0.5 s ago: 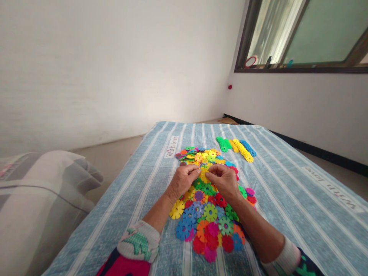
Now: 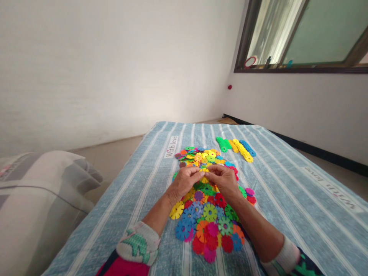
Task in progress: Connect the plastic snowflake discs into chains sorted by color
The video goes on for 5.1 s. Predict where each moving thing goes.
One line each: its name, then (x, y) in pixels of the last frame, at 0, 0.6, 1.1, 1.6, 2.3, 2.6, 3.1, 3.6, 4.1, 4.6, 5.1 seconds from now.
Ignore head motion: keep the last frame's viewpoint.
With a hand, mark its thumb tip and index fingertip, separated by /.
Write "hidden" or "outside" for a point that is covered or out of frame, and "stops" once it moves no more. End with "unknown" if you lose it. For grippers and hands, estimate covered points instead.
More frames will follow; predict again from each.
yellow snowflake disc: (204, 176) (204, 178) (204, 178) (203, 175) (218, 167) (250, 159) stops
left hand: (204, 173)/(198, 182) (206, 172)/(202, 181) (208, 172)/(204, 181) (204, 170)/(203, 175) (204, 167)/(203, 176) (179, 159)/(179, 160) (173, 161)/(173, 161) (175, 162)/(175, 163) (176, 163)/(176, 164) (178, 165)/(179, 166) (179, 166)/(181, 167)
right hand: (204, 173)/(208, 172) (203, 174)/(211, 188) (203, 173)/(211, 188) (208, 180)/(197, 173) (220, 170)/(222, 176) (250, 158)/(249, 161) (252, 158)/(248, 157) (251, 160)/(248, 154) (251, 162)/(249, 157) (224, 178)/(223, 180) (202, 190)/(203, 197)

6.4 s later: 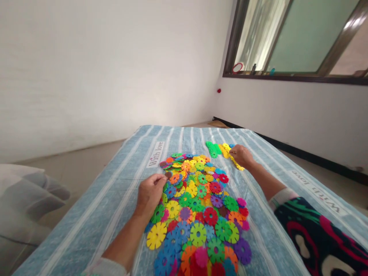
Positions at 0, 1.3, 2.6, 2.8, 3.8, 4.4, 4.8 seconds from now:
right hand: (232, 153)/(230, 157) (198, 194)/(199, 201) (202, 234)/(198, 222) (204, 233)/(198, 223) (202, 226)/(204, 222) (205, 213)/(204, 208) (207, 230)/(204, 213)

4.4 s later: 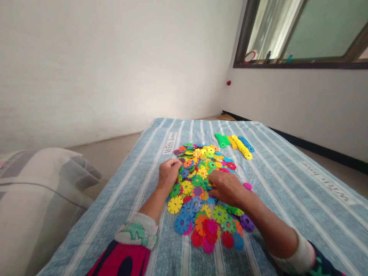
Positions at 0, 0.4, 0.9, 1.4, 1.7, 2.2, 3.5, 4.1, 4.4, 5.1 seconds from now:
yellow snowflake disc: hidden (214, 191) (215, 187) (214, 184) (214, 180) (219, 173) (249, 155) stops
right hand: (213, 190)/(212, 187) (215, 203)/(212, 191) (219, 190)/(213, 188) (215, 188)/(211, 181) (214, 185)/(213, 181) (223, 178)/(215, 171) (246, 157)/(250, 150) (247, 158)/(252, 151) (234, 158)/(232, 157) (206, 203)/(204, 198)

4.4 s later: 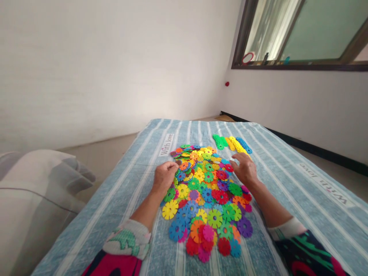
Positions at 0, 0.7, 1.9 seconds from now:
right hand: (232, 161)/(230, 159) (203, 208)/(201, 202) unknown

